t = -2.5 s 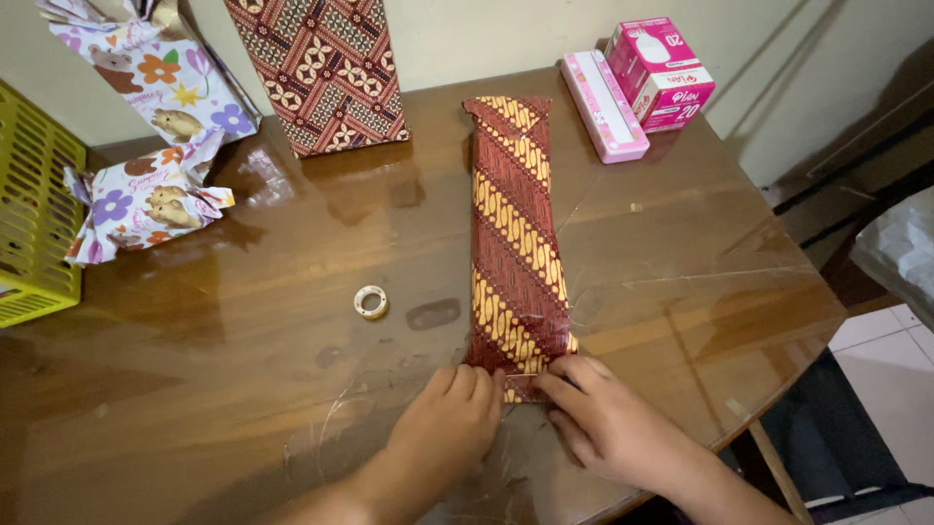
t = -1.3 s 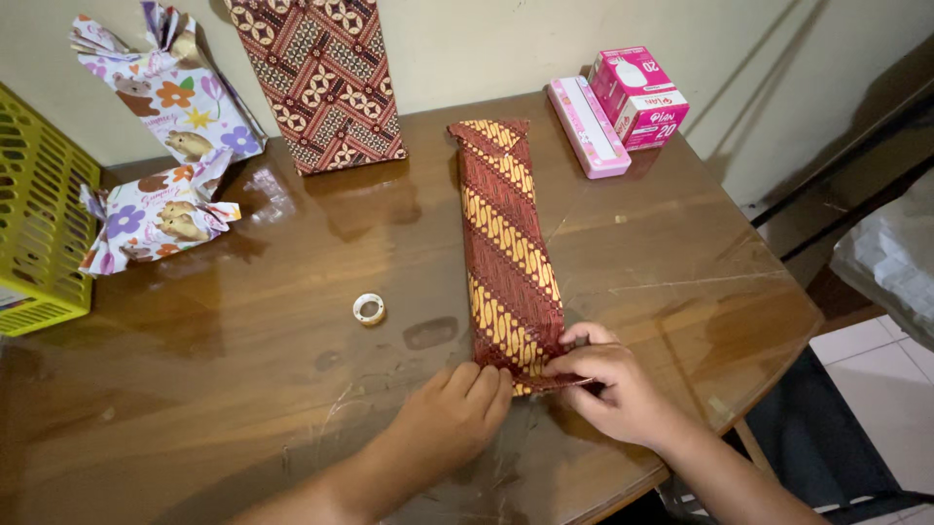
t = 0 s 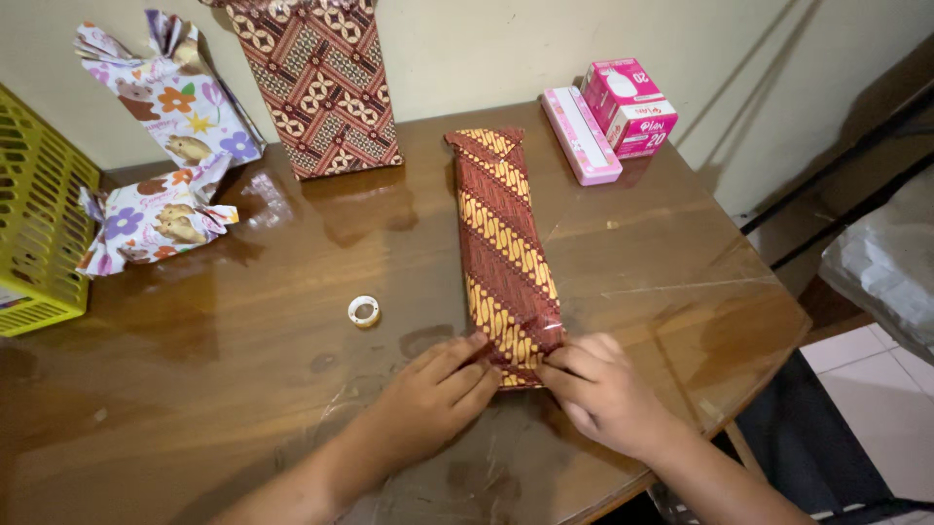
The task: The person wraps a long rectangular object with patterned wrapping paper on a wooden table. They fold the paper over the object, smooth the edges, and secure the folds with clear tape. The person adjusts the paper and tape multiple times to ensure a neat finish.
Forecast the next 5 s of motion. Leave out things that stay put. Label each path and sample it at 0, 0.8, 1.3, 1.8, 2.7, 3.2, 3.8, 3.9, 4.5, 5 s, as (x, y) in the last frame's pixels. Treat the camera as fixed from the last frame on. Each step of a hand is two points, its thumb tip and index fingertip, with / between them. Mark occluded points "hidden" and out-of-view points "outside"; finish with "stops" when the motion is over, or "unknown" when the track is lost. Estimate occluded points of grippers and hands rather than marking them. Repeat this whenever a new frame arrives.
long package in red and orange striped batik paper: (504, 257) (599, 83) (482, 219) (491, 294) (493, 307) stops
left hand: (480, 402)/(497, 372) outside outside (562, 188)/(564, 186) (572, 221)/(566, 193) (552, 221)/(562, 217) (569, 216)/(567, 216) (564, 222)/(565, 222) (561, 219)/(557, 221) (554, 218)/(556, 213)
right hand: (558, 393)/(539, 372) (710, 6)/outside (678, 68)/(644, 44) (607, 219)/(597, 210) (591, 237)/(591, 236) (592, 242)/(594, 233) (596, 257)/(585, 238) (594, 264)/(583, 247) (594, 255)/(598, 259) (589, 258)/(591, 269)

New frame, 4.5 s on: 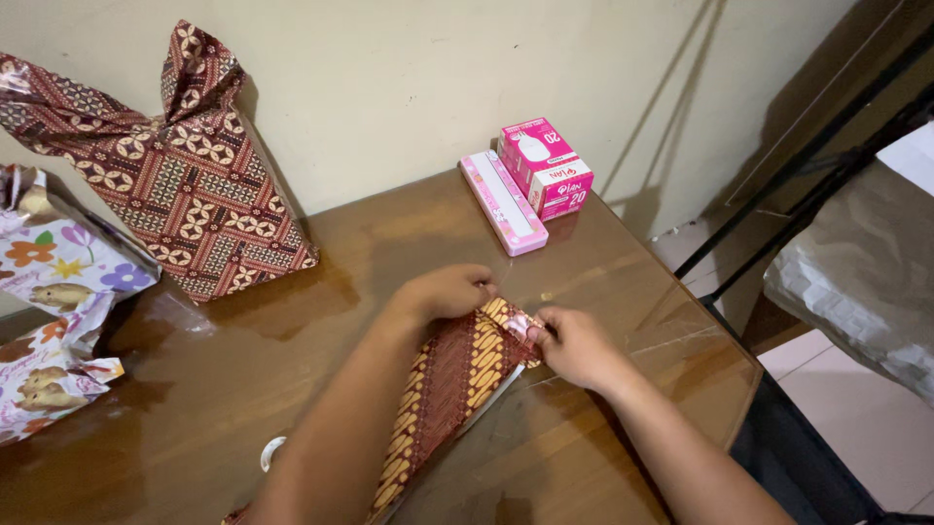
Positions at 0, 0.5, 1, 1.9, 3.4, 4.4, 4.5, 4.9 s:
long package in red and orange striped batik paper: (435, 408) (435, 407) (432, 402) (463, 81) (405, 360) (397, 337) stops
left hand: (495, 293)/(493, 292) (488, 292)/(491, 284) (489, 286)/(491, 277) outside (401, 490)/(381, 461) (402, 455)/(374, 450) stops
right hand: (533, 330)/(539, 332) (529, 333)/(534, 344) (526, 322)/(521, 334) outside (462, 468)/(467, 454) (427, 453)/(400, 401) (424, 453)/(397, 401) (424, 448)/(406, 396)

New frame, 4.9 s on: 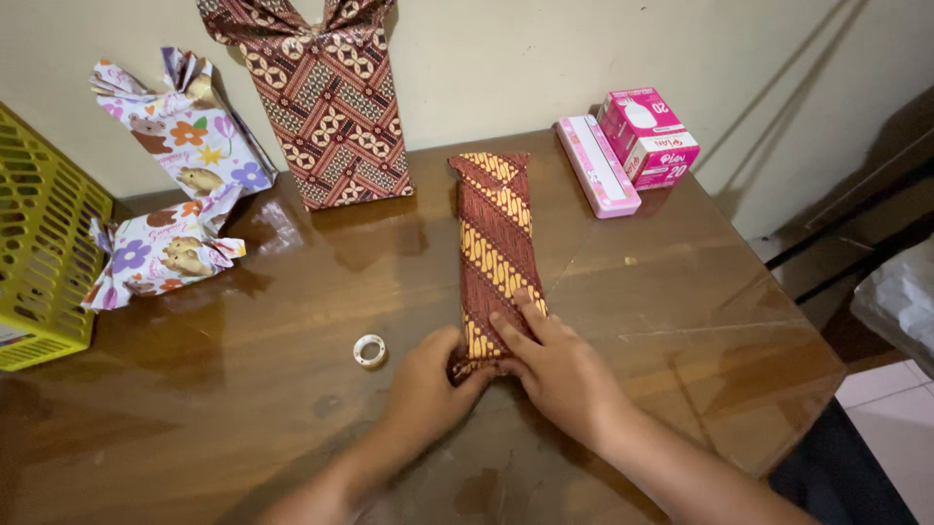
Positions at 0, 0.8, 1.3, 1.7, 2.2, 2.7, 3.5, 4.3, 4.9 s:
left hand: (492, 370)/(463, 352) (479, 386)/(460, 367) (477, 407)/(479, 387) (483, 410)/(481, 383) (492, 383)/(487, 377) (493, 369)/(485, 369) (500, 355)/(466, 319) (506, 357)/(467, 266) (513, 358)/(466, 269)
right hand: (506, 366)/(496, 317) (512, 373)/(497, 317) (515, 370)/(499, 315) (517, 371)/(501, 315) (516, 363)/(501, 312) (514, 365)/(500, 313) (526, 368)/(499, 309) (547, 385)/(559, 367) (557, 392)/(543, 360)

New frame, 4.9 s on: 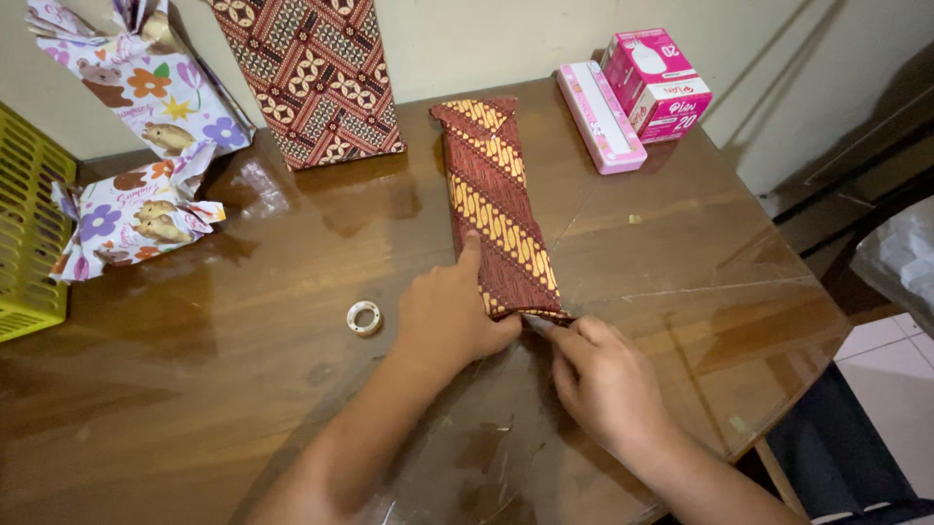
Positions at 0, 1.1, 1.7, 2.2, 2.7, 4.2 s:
right hand: (561, 360)/(546, 327) (546, 367)/(552, 354) (568, 347)/(574, 320) (561, 367)/(561, 347) (552, 369)/(561, 342) (549, 361)/(553, 333)

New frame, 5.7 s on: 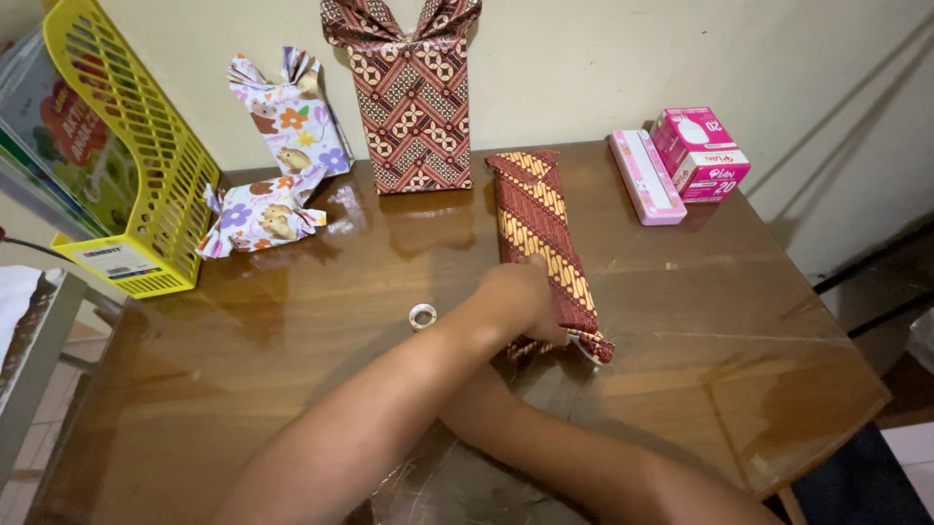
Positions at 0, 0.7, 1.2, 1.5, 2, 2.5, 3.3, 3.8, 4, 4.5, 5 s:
small yellow tape roll: (423, 316) (438, 339) (450, 357) (459, 366) (469, 359) (463, 362) (463, 369) (457, 345) (456, 337) (413, 343) (417, 351)
left hand: (559, 345)/(523, 269) (412, 335)/(432, 299) (439, 364)/(444, 338) (433, 365)/(433, 333) (450, 374)/(440, 348) (437, 371)/(439, 354) (445, 380)/(435, 371) (432, 359)/(425, 328) (434, 345)/(434, 318) (410, 326)/(410, 324) (429, 355)/(425, 339)
right hand: (428, 384)/(413, 360) (440, 359)/(424, 334) (452, 375)/(450, 343) (473, 370)/(464, 342) (489, 345)/(469, 336) (478, 354)/(464, 343) (472, 374)/(467, 348) (475, 360)/(464, 348) (467, 353)/(460, 343) (531, 378)/(501, 321) (556, 355)/(512, 288)

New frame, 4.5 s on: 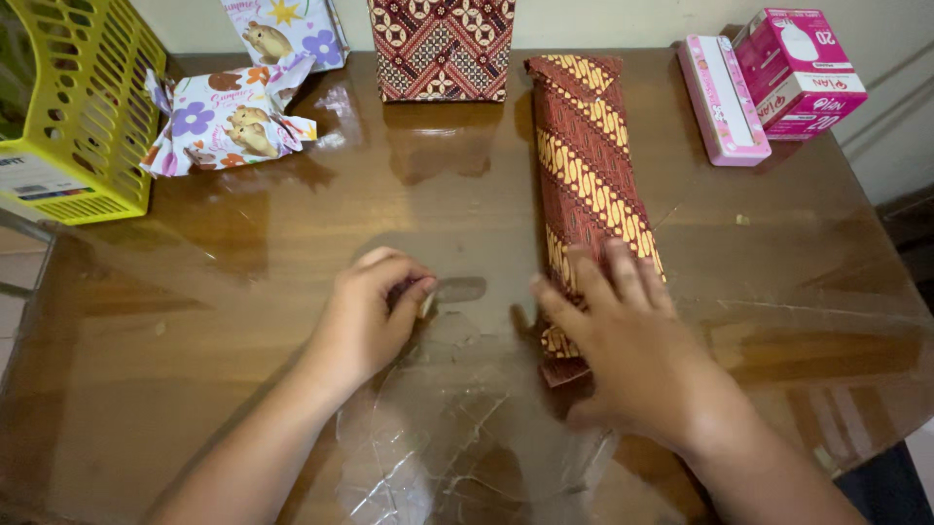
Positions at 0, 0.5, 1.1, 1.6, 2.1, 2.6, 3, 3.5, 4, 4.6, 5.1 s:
left hand: (425, 286)/(425, 283) (452, 328)/(446, 308) (492, 409)/(514, 392) (494, 402)/(497, 381) (504, 408)/(508, 387) (497, 402)/(497, 382) (485, 409)/(496, 387) (478, 407)/(486, 388) (479, 411)/(483, 390) stops
right hand: (577, 359)/(545, 287) (613, 336)/(563, 245) (618, 322)/(560, 239) (612, 323)/(561, 241) (613, 324)/(564, 243) (598, 345)/(560, 259) (543, 423)/(535, 405) (523, 405)/(538, 402) (534, 419)/(541, 407) (534, 408)/(532, 401) (536, 410)/(525, 399)

